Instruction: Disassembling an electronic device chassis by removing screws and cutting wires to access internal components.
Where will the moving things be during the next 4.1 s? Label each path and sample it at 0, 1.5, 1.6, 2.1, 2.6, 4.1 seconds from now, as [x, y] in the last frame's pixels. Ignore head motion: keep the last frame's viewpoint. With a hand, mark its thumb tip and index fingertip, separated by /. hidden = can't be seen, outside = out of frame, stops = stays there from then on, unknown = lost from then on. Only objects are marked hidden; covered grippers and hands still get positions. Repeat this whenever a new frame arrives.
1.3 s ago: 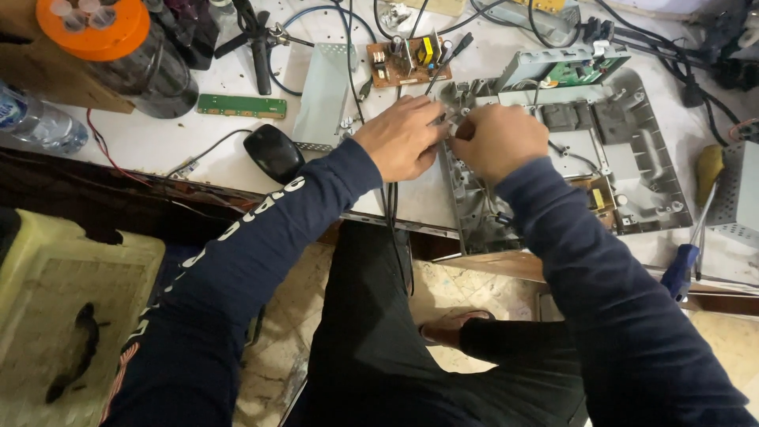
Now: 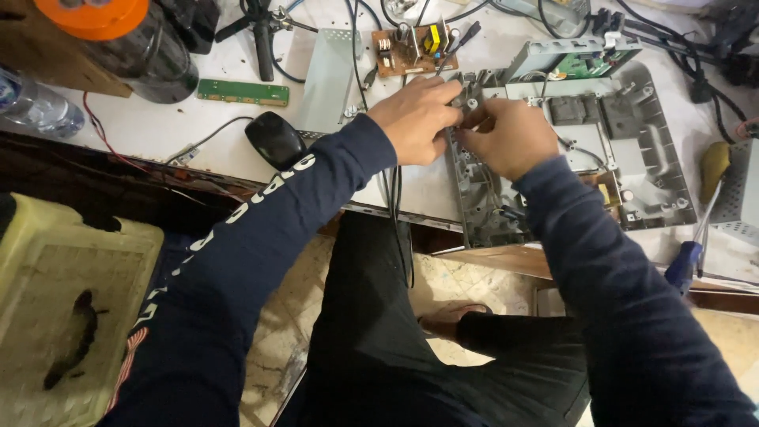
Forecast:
left hand: [442, 137]/[440, 129] [435, 131]/[414, 131] [439, 130]/[416, 130] [431, 138]/[434, 129] [438, 138]/[455, 121] [439, 142]/[451, 130]
right hand: [462, 136]/[467, 133] [471, 131]/[470, 134] [473, 134]/[469, 135] [461, 136]/[461, 129] [464, 136]/[462, 133] [466, 117]/[474, 134]

